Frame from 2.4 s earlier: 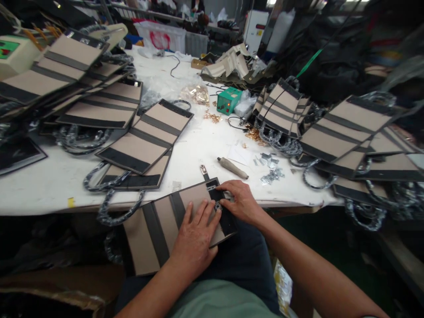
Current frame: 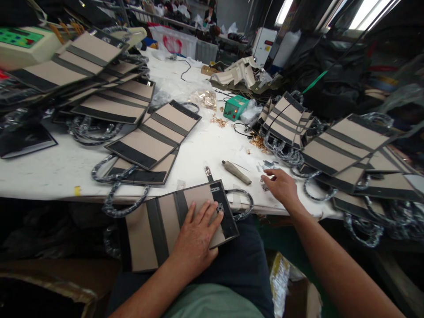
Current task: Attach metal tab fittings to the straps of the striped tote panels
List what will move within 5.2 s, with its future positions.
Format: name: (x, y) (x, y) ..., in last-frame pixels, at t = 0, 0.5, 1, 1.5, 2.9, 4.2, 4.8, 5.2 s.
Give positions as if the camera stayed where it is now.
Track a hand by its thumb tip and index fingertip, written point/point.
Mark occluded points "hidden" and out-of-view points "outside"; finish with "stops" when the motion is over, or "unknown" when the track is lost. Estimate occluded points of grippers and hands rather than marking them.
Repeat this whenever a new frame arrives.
striped tote panel with handles: (178, 227) (178, 224) (179, 226) (177, 225) (176, 229) (241, 226) (275, 299) (230, 246)
tape-wrapped hand tool: (237, 172) (240, 165) (241, 194) (229, 202) (230, 199) (290, 244) (254, 207) (207, 191)
right hand: (263, 175)/(263, 172) (237, 167)/(233, 158) (248, 177)/(245, 190) (219, 196)/(223, 207) (219, 193)/(224, 206) (285, 274)/(270, 235) (249, 252)/(246, 236) (203, 203)/(207, 201)

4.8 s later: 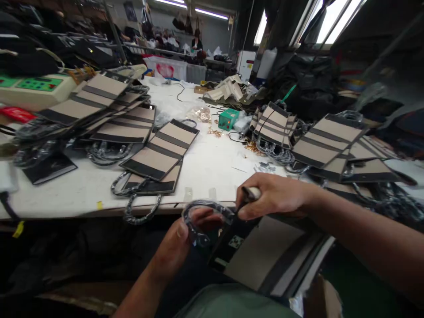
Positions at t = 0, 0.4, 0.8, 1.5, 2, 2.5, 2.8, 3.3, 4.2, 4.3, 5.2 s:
striped tote panel with handles: (272, 252) (238, 236) (239, 227) (243, 217) (241, 212) (239, 216) (239, 219) (237, 218) (244, 225) (243, 226) (245, 211)
tape-wrapped hand tool: (250, 193) (213, 193) (213, 186) (232, 194) (229, 198) (214, 189) (210, 192) (217, 195) (229, 196) (227, 195) (223, 192)
left hand: (183, 223)/(206, 210) (207, 231)/(209, 218) (212, 216)/(213, 215) (216, 207)/(214, 210) (215, 206)/(214, 210) (214, 208)/(212, 212) (213, 207)/(212, 211) (213, 208)/(212, 211) (200, 216)/(194, 209) (192, 217)/(178, 208) (210, 190)/(213, 192)
right hand: (248, 220)/(246, 214) (211, 203)/(214, 201) (210, 194)/(214, 192) (232, 180)/(231, 190) (226, 188)/(225, 198) (202, 181)/(209, 193) (197, 187)/(206, 196) (208, 187)/(215, 199) (224, 194)/(221, 192) stops

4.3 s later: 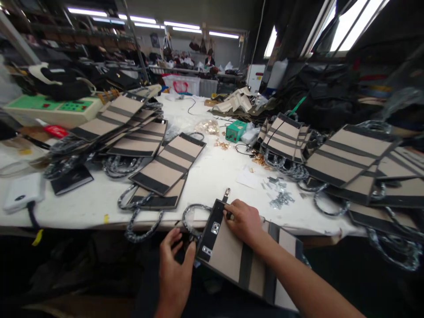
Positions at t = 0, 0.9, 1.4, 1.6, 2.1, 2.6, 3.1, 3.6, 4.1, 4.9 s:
striped tote panel with handles: (248, 254) (250, 236) (248, 254) (248, 256) (249, 254) (247, 252) (246, 250) (246, 244) (247, 249) (243, 250)
tape-wrapped hand tool: (232, 215) (226, 211) (232, 207) (235, 208) (243, 199) (255, 195) stops
left hand: (191, 240)/(179, 228) (213, 208)/(216, 210) (215, 210)/(220, 207) (217, 206)/(221, 205) (217, 207)/(220, 206) (216, 212)/(220, 207) (215, 216)/(220, 207) stops
right hand: (228, 214)/(225, 211) (225, 213)/(225, 213) (228, 211)/(224, 208) (228, 210)/(226, 207) (230, 203)/(232, 190) (225, 207)/(224, 209) (227, 216)/(223, 208) (227, 218)/(222, 206) (225, 217)/(221, 206) (270, 193)/(269, 195)

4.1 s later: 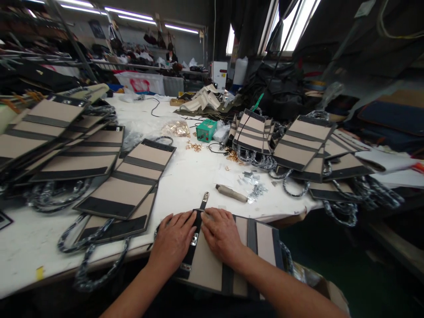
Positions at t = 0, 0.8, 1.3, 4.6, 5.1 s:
striped tote panel with handles: (231, 254) (227, 256) (226, 264) (222, 249) (226, 258)
tape-wrapped hand tool: (232, 193) (232, 193) (232, 193) hidden (219, 205)
small silver metal plate: hidden (245, 190) (195, 214) (202, 221) (199, 218)
left hand: (192, 227)/(199, 215) (193, 228)/(197, 214) (193, 230)/(195, 216) (198, 225)/(198, 222) (197, 217)/(198, 217)
right hand: (204, 226)/(199, 215) (246, 189)/(246, 191) (194, 213)/(195, 216) unknown

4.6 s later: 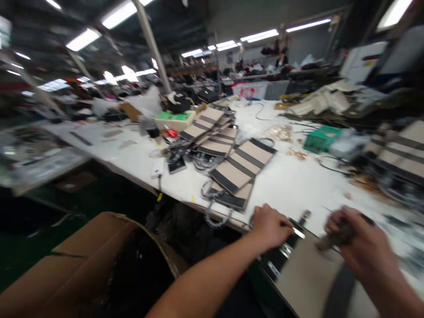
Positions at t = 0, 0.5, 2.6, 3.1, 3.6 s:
striped tote panel with handles: (325, 283) (332, 316) hidden (334, 317) (331, 317)
tape-wrapped hand tool: hidden (327, 228) (307, 216) (330, 219) (308, 215)
left hand: (294, 234)/(293, 231) (293, 225)/(293, 225) unknown

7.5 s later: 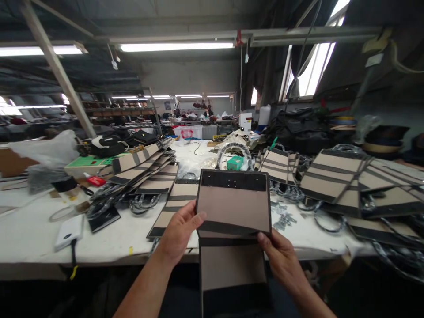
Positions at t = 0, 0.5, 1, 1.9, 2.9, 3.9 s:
striped tote panel with handles: (233, 240) (207, 266) (217, 296) (214, 276) (212, 265) (211, 264)
left hand: (202, 210)/(209, 199) (209, 220)/(209, 214) (231, 262)/(232, 259) (237, 246)/(241, 236) stops
right hand: (258, 234)/(250, 222) (233, 286)/(221, 272) (271, 257)/(271, 239) (249, 246)/(257, 259) (246, 233)/(242, 232) (247, 239)/(240, 231)

